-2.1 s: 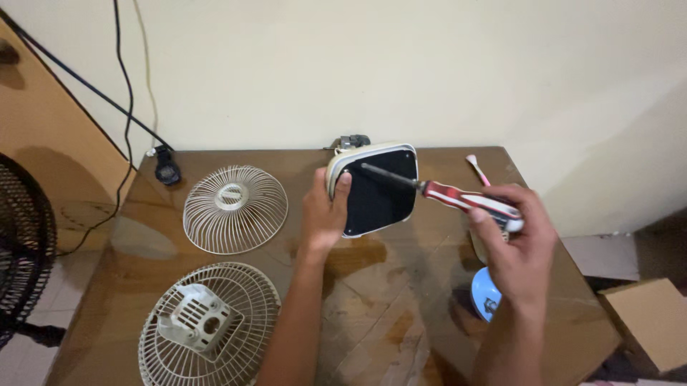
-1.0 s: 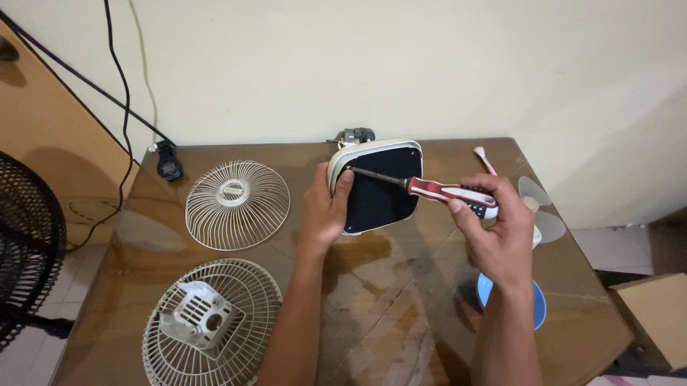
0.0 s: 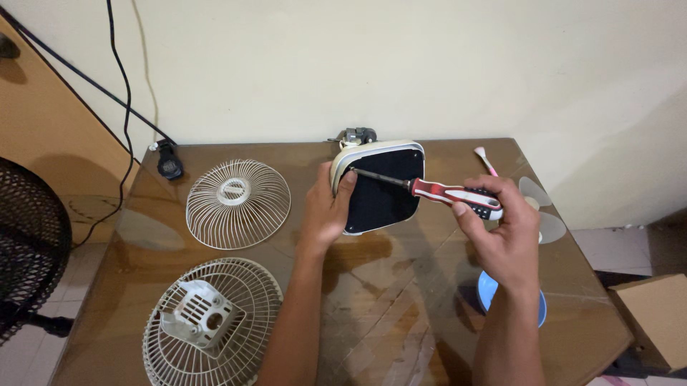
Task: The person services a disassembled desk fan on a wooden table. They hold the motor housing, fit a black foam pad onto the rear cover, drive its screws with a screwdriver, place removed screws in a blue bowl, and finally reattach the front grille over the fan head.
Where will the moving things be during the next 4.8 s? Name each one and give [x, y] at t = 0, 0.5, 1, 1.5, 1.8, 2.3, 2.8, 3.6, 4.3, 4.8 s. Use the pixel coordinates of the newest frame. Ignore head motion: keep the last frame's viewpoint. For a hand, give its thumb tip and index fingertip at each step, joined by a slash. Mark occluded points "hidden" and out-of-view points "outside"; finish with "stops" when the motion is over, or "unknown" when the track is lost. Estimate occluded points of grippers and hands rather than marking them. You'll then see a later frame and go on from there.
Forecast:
cream desk fan body with black base plate: [381, 186] [384, 187] [386, 187] [387, 188] [388, 188] [386, 186] [384, 185] [386, 186] [395, 187] [397, 188]
stars-and-stripes screwdriver: [432, 191] [433, 192] [439, 193] [437, 193] [437, 193] [430, 196] [427, 196] [432, 192] [445, 199] [445, 203]
left hand: [351, 171]/[344, 164] [353, 175]/[346, 168] [357, 175]/[350, 167] [358, 176]/[350, 166] [360, 176]/[351, 169] [357, 175]/[349, 164] [352, 173]/[347, 167] [355, 176]/[349, 170] [371, 182]/[359, 172] [374, 182]/[362, 173]
right hand: [458, 203]/[469, 184] [457, 206]/[469, 186] [468, 204]/[480, 186] [463, 205]/[474, 188] [465, 206]/[475, 188] [453, 217]/[460, 198] [456, 211]/[485, 171] [461, 203]/[488, 172] [473, 214]/[515, 180] [474, 214]/[506, 183]

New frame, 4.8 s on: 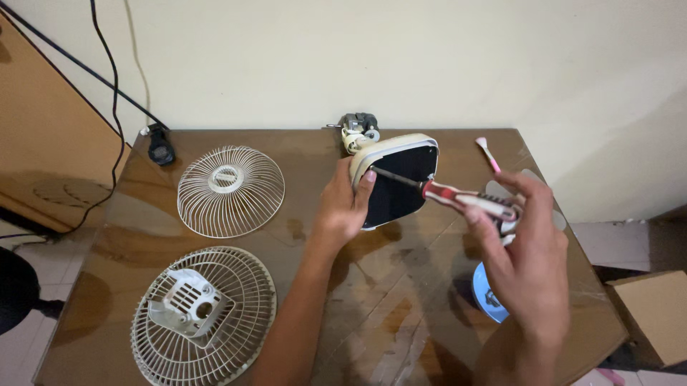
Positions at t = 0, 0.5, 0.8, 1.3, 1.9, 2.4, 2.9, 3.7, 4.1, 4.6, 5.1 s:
left hand: [370, 171]/[358, 162] [369, 171]/[359, 160] [370, 170]/[358, 160] [370, 173]/[359, 161] [377, 177]/[366, 165] [365, 170]/[354, 160] [380, 179]/[364, 163] [370, 173]/[352, 158] [378, 179]/[361, 162] stops
right hand: [472, 206]/[507, 175] [459, 222]/[505, 180] [455, 213]/[477, 189] [463, 210]/[501, 177] [471, 214]/[513, 176] [462, 201]/[498, 168] [470, 211]/[510, 171] [454, 207]/[492, 177] [466, 212]/[498, 183] [468, 214]/[510, 170] [468, 205]/[504, 174]

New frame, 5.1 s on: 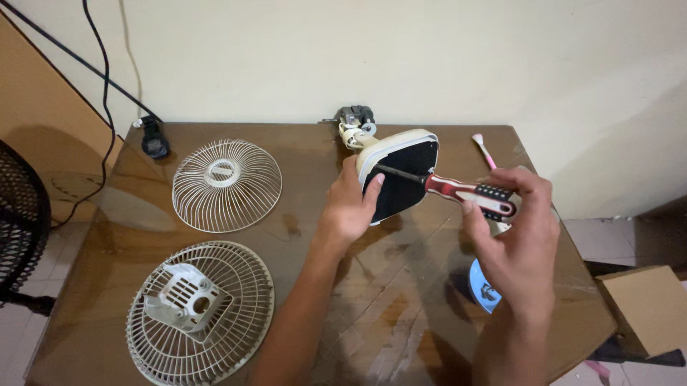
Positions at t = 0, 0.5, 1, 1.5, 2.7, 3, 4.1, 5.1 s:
cream desk fan body with black base plate: [396, 173] [396, 173] [393, 170] [393, 174] [388, 169] [388, 170] [378, 165] [333, 146]
stars-and-stripes screwdriver: [445, 188] [444, 188] [439, 186] [443, 189] [426, 192] [430, 189] [444, 176] [399, 211]
left hand: [380, 175]/[362, 158] [377, 176]/[359, 160] [375, 174]/[357, 158] [377, 178]/[360, 162] [369, 173]/[349, 155] [369, 171]/[350, 156] [357, 164]/[341, 152] [297, 147]/[292, 145]
right hand: [467, 199]/[503, 169] [462, 201]/[495, 174] [459, 204]/[492, 176] [462, 204]/[494, 180] [439, 212]/[462, 193] [444, 206]/[471, 187] [473, 190]/[498, 176] [403, 230]/[399, 215]

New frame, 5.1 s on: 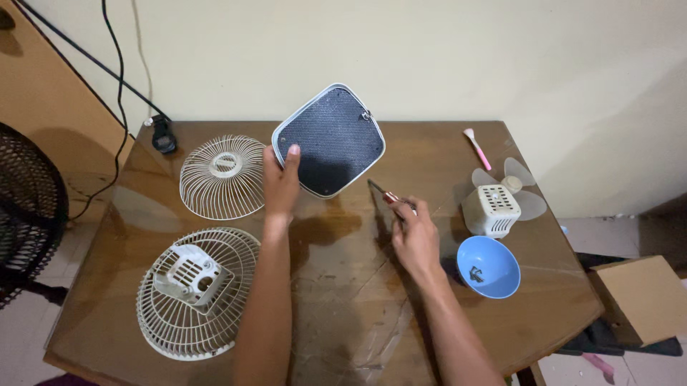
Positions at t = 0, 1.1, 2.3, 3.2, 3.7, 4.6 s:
cream desk fan body with black base plate: [328, 140] [341, 185] [346, 188] [340, 184] [346, 179] [357, 182]
stars-and-stripes screwdriver: [393, 202] [387, 219] [379, 232] [380, 224] stops
left hand: [294, 141]/[291, 140] [311, 204]/[308, 195] [337, 221]/[320, 204] [330, 214]/[315, 199] [336, 205]/[319, 193] [347, 213]/[330, 199]
right hand: [397, 220]/[393, 205] [389, 213]/[402, 190] [378, 236]/[381, 222] [493, 281]/[491, 274] [486, 274]/[485, 271] [360, 236]/[363, 228]

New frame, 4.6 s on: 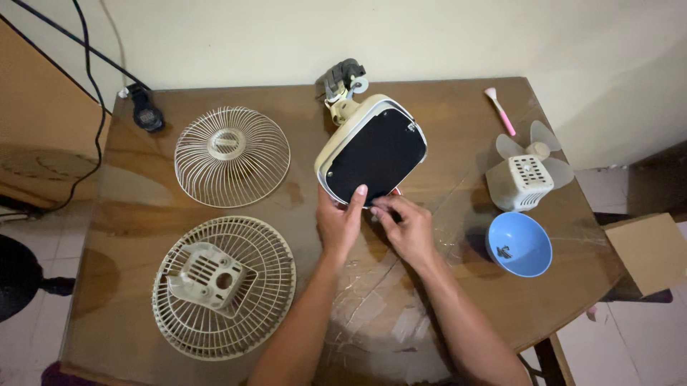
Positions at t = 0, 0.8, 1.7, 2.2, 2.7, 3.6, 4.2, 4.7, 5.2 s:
cream desk fan body with black base plate: [371, 151] [373, 152] [402, 155] [393, 156] [363, 138] [361, 132] [362, 131] [362, 133] [367, 136]
stars-and-stripes screwdriver: [396, 193] [396, 193] hidden hidden [397, 195] [418, 238] [416, 237] [414, 238] [417, 233]
small metal screw: [370, 208] [370, 210] [380, 204] [379, 205] [374, 199] [367, 189] stops
left hand: [362, 187]/[340, 171] [364, 189]/[343, 173] [376, 202]/[361, 180] [376, 196]/[365, 182] [356, 185]/[346, 168] [352, 176]/[346, 163] [352, 178]/[346, 165] [354, 178]/[347, 165] [359, 180]/[350, 167]
right hand: [376, 210]/[378, 202] [376, 210]/[381, 206] [383, 207]/[386, 201] [382, 210]/[382, 204] [395, 215]/[404, 192] [439, 266]/[445, 249] [434, 262]/[441, 246] [431, 265]/[439, 247] [429, 265]/[438, 246]

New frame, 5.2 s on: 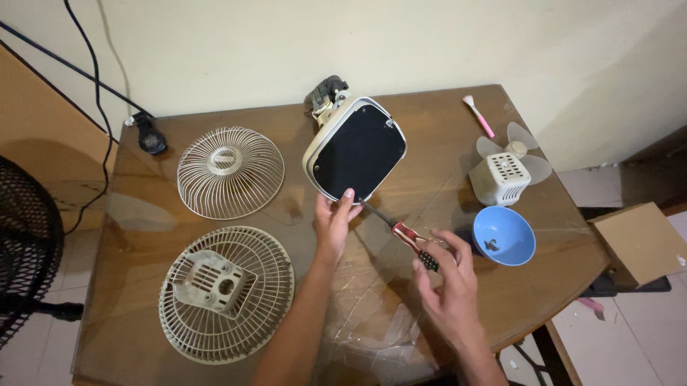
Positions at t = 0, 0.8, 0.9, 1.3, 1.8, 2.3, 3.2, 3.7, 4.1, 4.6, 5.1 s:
stars-and-stripes screwdriver: [404, 233] [413, 226] [413, 224] [414, 222] [414, 222] [417, 218] [414, 222] [416, 218] [417, 213] [417, 220] [415, 220]
right hand: [418, 263]/[424, 244] [434, 245]/[456, 225] [436, 244]/[462, 222] [431, 241]/[457, 219] [436, 234]/[460, 209] [438, 228]/[463, 203] [432, 240]/[458, 208] [438, 224]/[467, 196] [436, 223]/[459, 198] [441, 232]/[460, 210] [433, 238]/[457, 209]

